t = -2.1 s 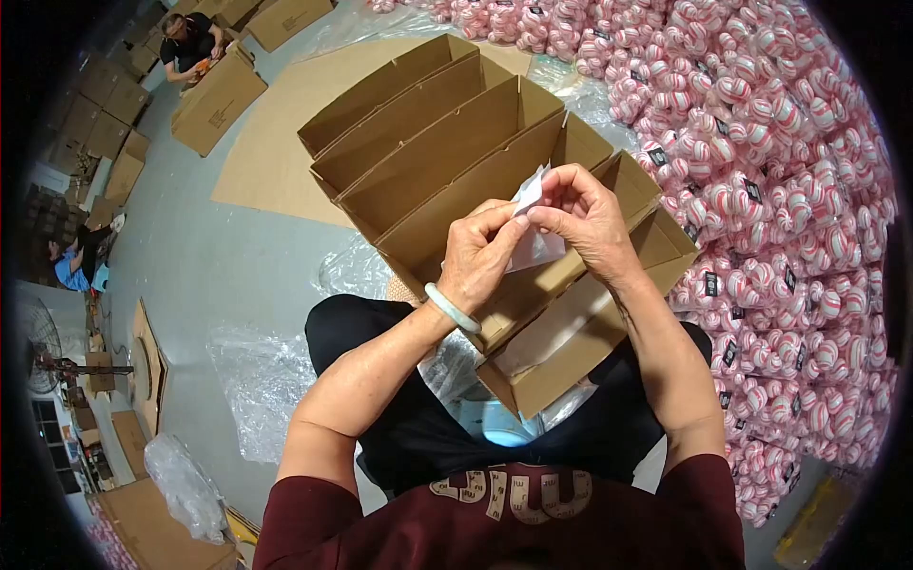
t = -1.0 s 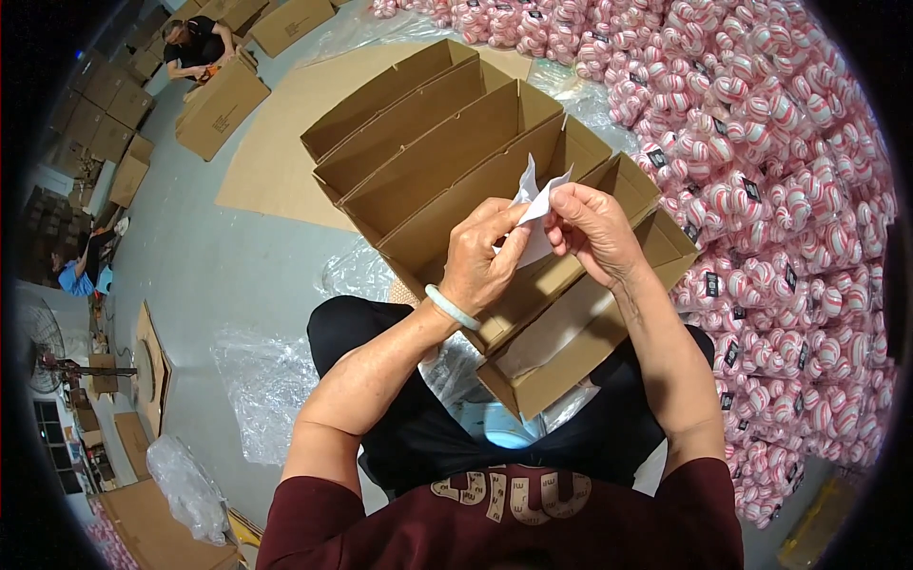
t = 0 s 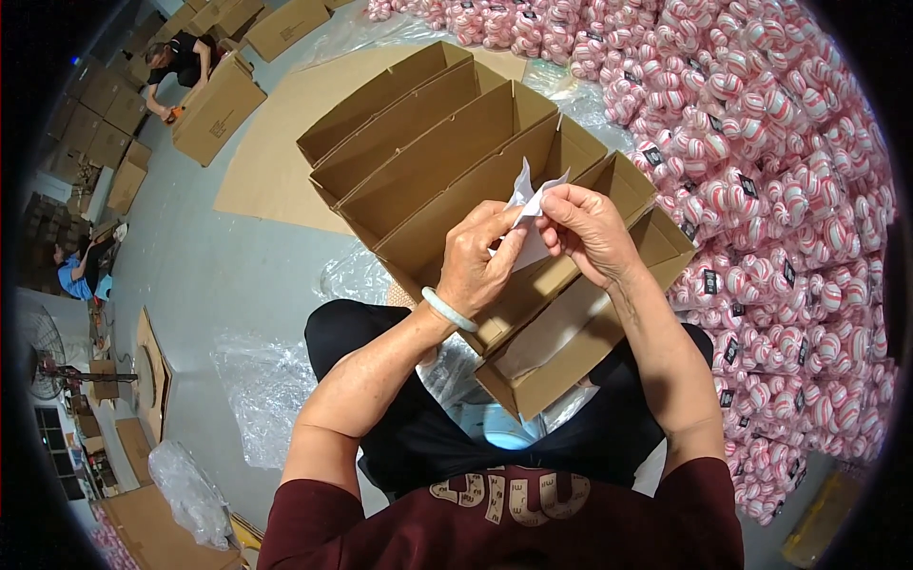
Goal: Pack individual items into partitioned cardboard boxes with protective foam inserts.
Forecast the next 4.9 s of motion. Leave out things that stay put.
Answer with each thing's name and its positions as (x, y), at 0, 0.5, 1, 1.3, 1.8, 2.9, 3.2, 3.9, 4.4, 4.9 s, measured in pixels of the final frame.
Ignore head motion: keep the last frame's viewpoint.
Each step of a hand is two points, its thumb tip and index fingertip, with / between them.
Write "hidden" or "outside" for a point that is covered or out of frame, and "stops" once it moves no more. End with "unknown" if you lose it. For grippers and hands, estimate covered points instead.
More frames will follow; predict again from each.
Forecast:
stack of white paper strips: (528, 218) (530, 219) (532, 223) (534, 224) (540, 239) (548, 232) (543, 242) (538, 221) stops
left hand: (522, 231)/(531, 208) (527, 238)/(534, 216) (530, 230)/(530, 211) (532, 236)/(536, 219) (542, 242)/(549, 230) (552, 246)/(553, 231) (543, 239)/(548, 227) (439, 146)/(444, 146) (526, 196)/(534, 188) (529, 204)/(531, 193)
right hand: (550, 197)/(542, 206) (548, 202)/(540, 207) (549, 207)/(540, 212) (552, 211)/(544, 219) (552, 241)/(557, 233) (561, 231)/(554, 233) (565, 224)/(558, 226) (664, 177)/(660, 173) (553, 204)/(548, 201) (553, 211)/(551, 205)

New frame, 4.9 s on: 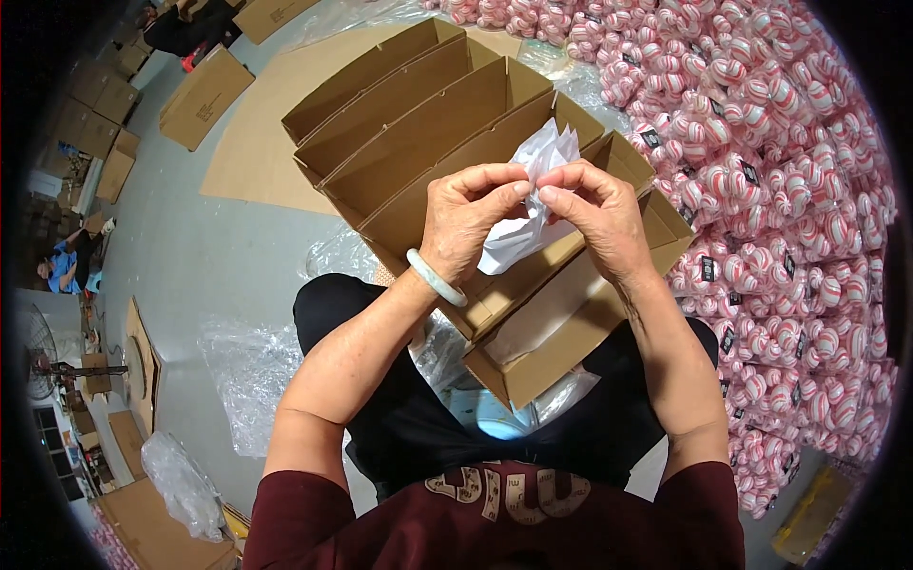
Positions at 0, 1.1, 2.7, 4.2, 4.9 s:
stack of white paper strips: (529, 207) (541, 211) (475, 156) (523, 169) (530, 156)
left hand: (520, 186)/(522, 175) (531, 198)/(533, 178) (466, 157)/(465, 149) (468, 144)/(427, 103) (510, 167)/(510, 159)
right hand: (545, 194)/(542, 187) (551, 202)/(557, 201) (594, 167)/(591, 174) (620, 157)/(611, 152) (540, 167)/(541, 167)

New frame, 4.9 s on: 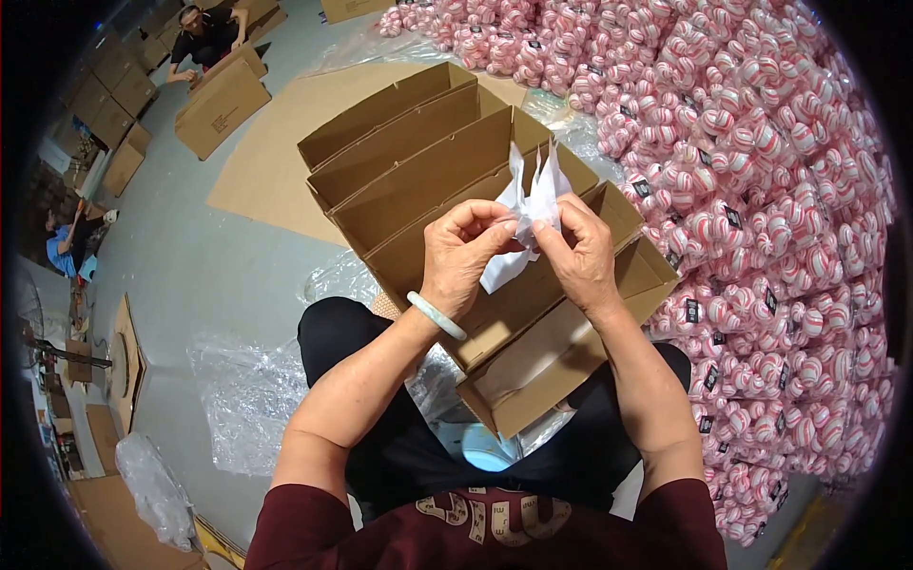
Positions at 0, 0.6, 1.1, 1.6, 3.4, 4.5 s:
stack of white paper strips: (529, 214) (524, 214) (521, 181) (497, 155) (495, 255) (465, 177)
left hand: (510, 223)/(510, 216) (502, 210)/(499, 205) (329, 177)/(323, 174) (524, 159)/(511, 146) (593, 177)/(599, 171) (408, 157)/(411, 143)
right hand: (539, 224)/(540, 225) (550, 212)/(538, 212) (774, 219)/(768, 208) (656, 182)/(653, 175) (595, 163)/(598, 142) (632, 184)/(632, 182)

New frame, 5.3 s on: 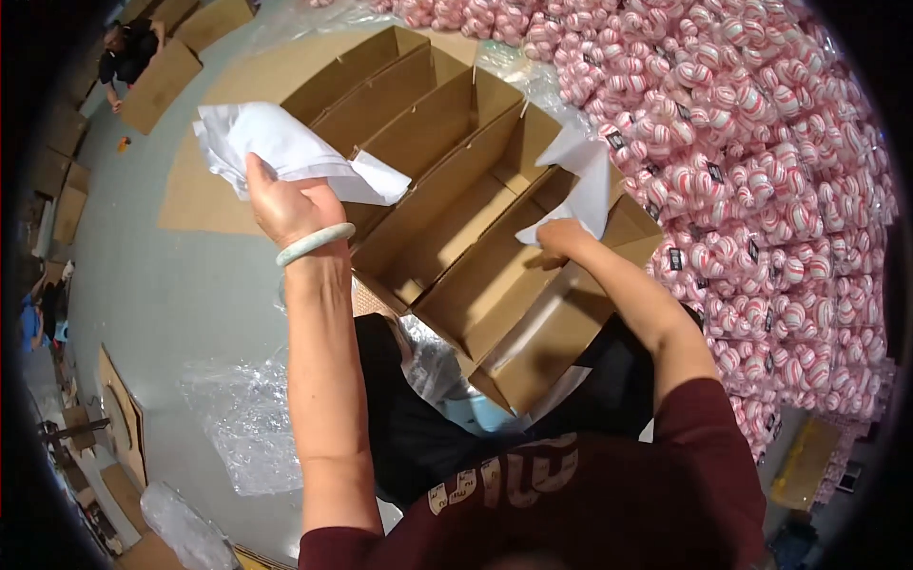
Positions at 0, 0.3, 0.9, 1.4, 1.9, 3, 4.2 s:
stack of white paper strips: (285, 147) (261, 171) (287, 157) (361, 122) (322, 161) (345, 183) (352, 206)
white paper strip: (585, 185) (568, 233) (528, 287) (609, 175) (527, 265) (487, 315) (499, 336)
left hand: (248, 155)/(266, 127) (232, 181)/(249, 143) (262, 150)/(284, 119) (319, 112)/(338, 84) (283, 166)/(304, 135) (303, 183)/(328, 161) (287, 226)/(312, 199)
right hand: (553, 255)/(554, 249) (503, 295)/(504, 293) (545, 279)/(547, 279) (643, 165)/(638, 144) (501, 299)/(501, 296) (541, 255)/(544, 246) (535, 252)/(556, 239)

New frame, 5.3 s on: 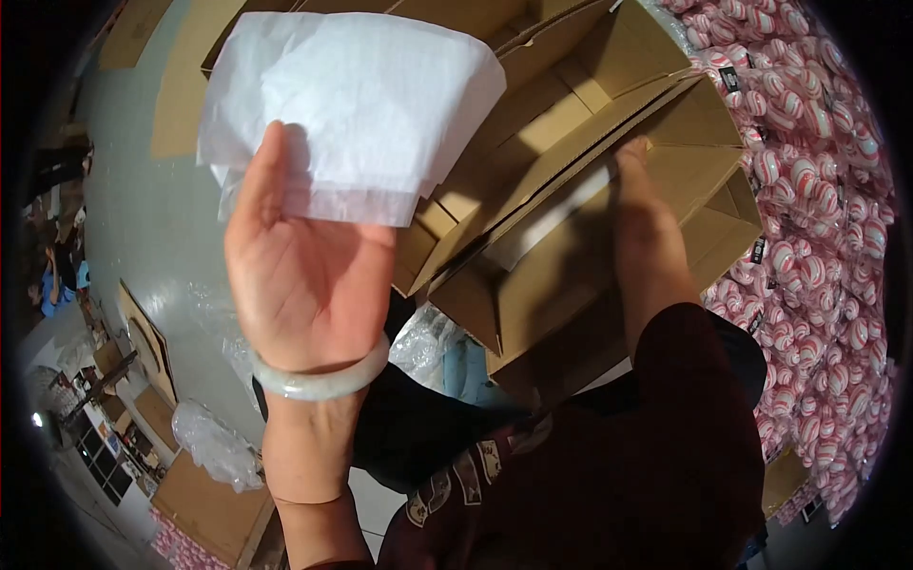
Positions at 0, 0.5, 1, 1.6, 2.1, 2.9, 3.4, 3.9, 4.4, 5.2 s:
stack of white paper strips: (349, 111) (395, 70) (404, 40) (427, 40) (438, 17) (262, 156) (285, 180) (303, 184) (310, 195) (298, 208)
white paper strip: (549, 219) (549, 196) stops
white paper strip: hidden hidden hidden (530, 14) (577, 28) (627, 67) (601, 98) (609, 105) (596, 116) (592, 141)
left hand: (256, 145)/(291, 114) (356, 85)/(382, 64) (409, 75)/(428, 28) (409, 50)/(426, 32) (422, 32)/(443, 18) (222, 265)/(220, 226) (217, 294)/(219, 254) (233, 294)/(239, 246) (255, 274)/(264, 236) (251, 276)/(255, 245)
right hand: (623, 130)/(626, 136) (571, 186)/(576, 192) (454, 81)/(446, 57) (560, 23)/(561, 18) (643, 16)/(648, 17) (549, 144)/(546, 135) (561, 167)/(562, 156) (632, 123)/(621, 104) (602, 146)/(599, 130) (651, 109)/(650, 109)

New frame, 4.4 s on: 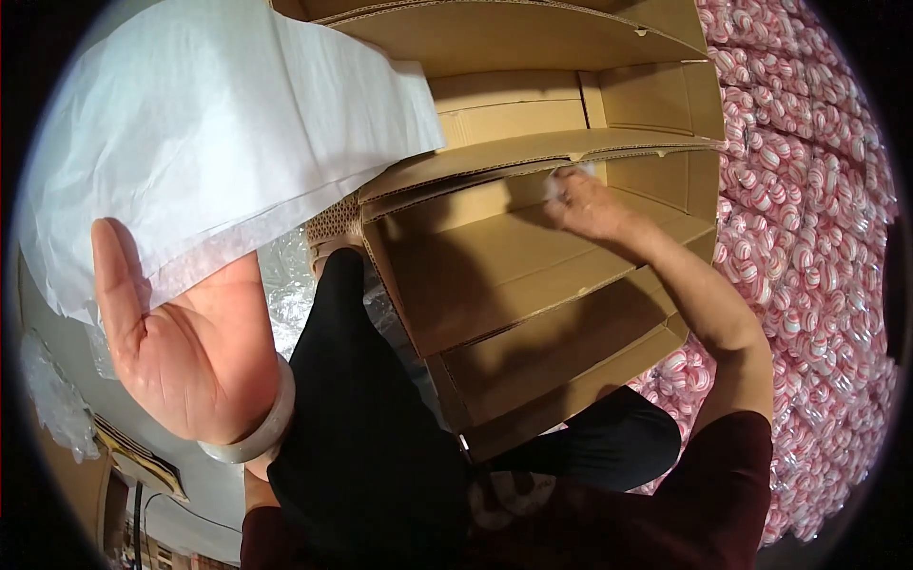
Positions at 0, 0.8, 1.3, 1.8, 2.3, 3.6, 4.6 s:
stack of white paper strips: (214, 128) (188, 145) (174, 160) (163, 161) (277, 31) (175, 31) (167, 120)
white paper strip: (568, 178) (532, 186) (493, 203) (505, 195) (495, 173) stops
left hand: (97, 243)/(130, 169) (91, 247)/(112, 186) (70, 251)/(87, 188) (92, 238)/(110, 169) (250, 69)/(286, 10) unknown
right hand: (551, 205)/(554, 186) (605, 186)/(603, 184) (643, 159)/(646, 153) (479, 221)/(472, 198) (508, 210)/(506, 184) (424, 174)/(416, 159) (459, 232)/(455, 222)

